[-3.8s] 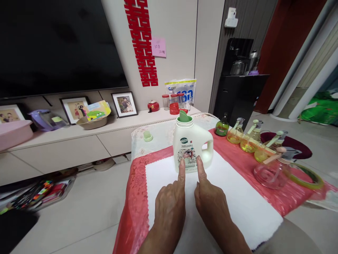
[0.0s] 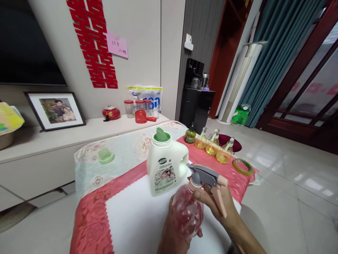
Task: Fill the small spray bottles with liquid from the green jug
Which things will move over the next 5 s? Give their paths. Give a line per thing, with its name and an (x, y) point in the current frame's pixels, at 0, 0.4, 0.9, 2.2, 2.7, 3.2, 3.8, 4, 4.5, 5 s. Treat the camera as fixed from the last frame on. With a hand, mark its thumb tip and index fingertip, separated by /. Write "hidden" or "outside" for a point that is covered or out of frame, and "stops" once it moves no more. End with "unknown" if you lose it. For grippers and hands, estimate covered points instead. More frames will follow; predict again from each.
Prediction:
pink translucent spray bottle: (188, 211) (188, 212) (191, 201) (205, 228) (191, 207) (204, 201) (202, 147) (196, 138) (184, 133) (180, 131)
grey spray head with peach trigger: (206, 177) (201, 173) hidden (196, 185) (186, 196) (175, 207) stops
left hand: (174, 199)/(188, 190) (171, 202)/(193, 200) (193, 216)/(185, 188) outside/(202, 201) (206, 245)/(188, 189) (216, 237)/(183, 182) (166, 174)/(145, 149) (166, 174)/(150, 150) (162, 175)/(150, 160) (162, 175)/(150, 160)

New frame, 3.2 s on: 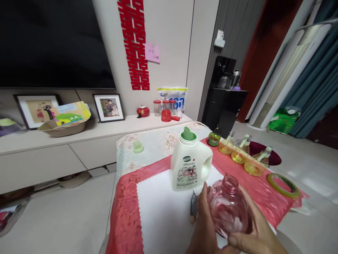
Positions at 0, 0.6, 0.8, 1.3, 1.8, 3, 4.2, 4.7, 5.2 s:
pink translucent spray bottle: (229, 208) (231, 152) (226, 142) (215, 136) (211, 133) (211, 131) (210, 129) (208, 126) (207, 123)
left hand: (240, 251)/(205, 184) (189, 172)/(171, 145) (188, 171)/(175, 147) (184, 172)/(174, 156) stops
right hand: (228, 230)/(228, 179) (224, 164)/(229, 134) (220, 155)/(222, 126) (216, 146)/(209, 121) (215, 142)/(205, 119) (223, 138)/(202, 118) (224, 130)/(200, 118) (225, 126)/(198, 117) (223, 120)/(197, 116)

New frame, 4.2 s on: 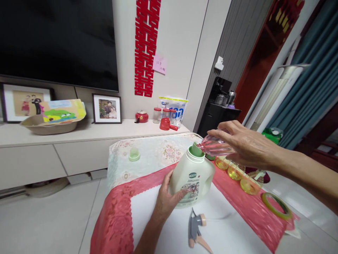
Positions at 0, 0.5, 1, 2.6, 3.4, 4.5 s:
pink translucent spray bottle: (218, 145) (217, 143) (216, 140) (222, 148) (255, 237) (273, 250)
grey spray head with peach trigger: (195, 227) (195, 227) (195, 227) (195, 227) (197, 224) (176, 241)
left hand: (187, 189)/(176, 169) (187, 189)/(176, 170) (187, 189)/(176, 170) (158, 164)/(152, 159) (194, 245)/(208, 240) (174, 245)/(180, 246)
right hand: (231, 148)/(209, 134) (232, 145)/(208, 133) (231, 139)/(207, 132) (224, 154)/(218, 134) (247, 251)/(253, 210) outside/(270, 220)

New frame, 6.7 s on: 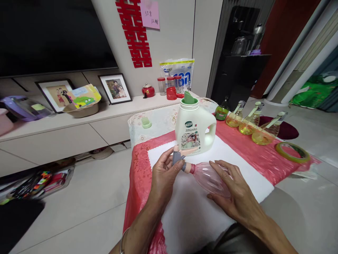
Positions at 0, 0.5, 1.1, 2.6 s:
pink translucent spray bottle: (212, 179) (208, 180) (203, 181) (202, 180)
grey spray head with peach trigger: (179, 159) (175, 155) (170, 148) (172, 147)
left hand: (185, 159)/(177, 147) (184, 159)/(178, 153) (178, 153)/(175, 153) (177, 156)/(176, 151)
right hand: (211, 189)/(211, 163) (205, 190)/(209, 163) (203, 198)/(218, 160) (222, 181)/(205, 169)

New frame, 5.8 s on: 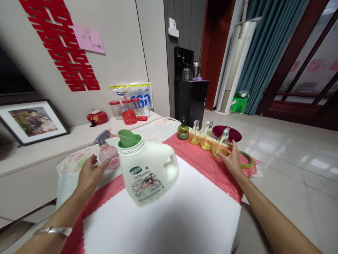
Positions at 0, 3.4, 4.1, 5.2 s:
yellow translucent spray bottle: (220, 148) (203, 219) (178, 128) (168, 121)
grey spray head with pale green trigger: (226, 133) hidden outside outside
left hand: (109, 159)/(97, 155) outside (108, 250)/(115, 228) (105, 248)/(115, 223)
right hand: (215, 150)/(232, 139) (200, 230)/(201, 187) (174, 142)/(167, 116) (162, 134)/(148, 113)

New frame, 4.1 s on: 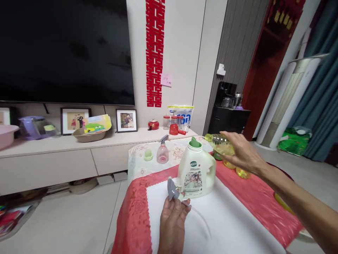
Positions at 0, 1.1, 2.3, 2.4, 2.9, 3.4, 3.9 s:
yellow translucent spray bottle: (222, 145) (214, 138) (211, 135) (211, 135) (209, 130) (208, 128) (222, 141)
right hand: (222, 152)/(220, 134) (214, 145)/(208, 130) (219, 135)/(204, 129) (218, 133)/(203, 129) (215, 129)/(199, 127) (208, 129)/(198, 127) (223, 153)/(220, 132)

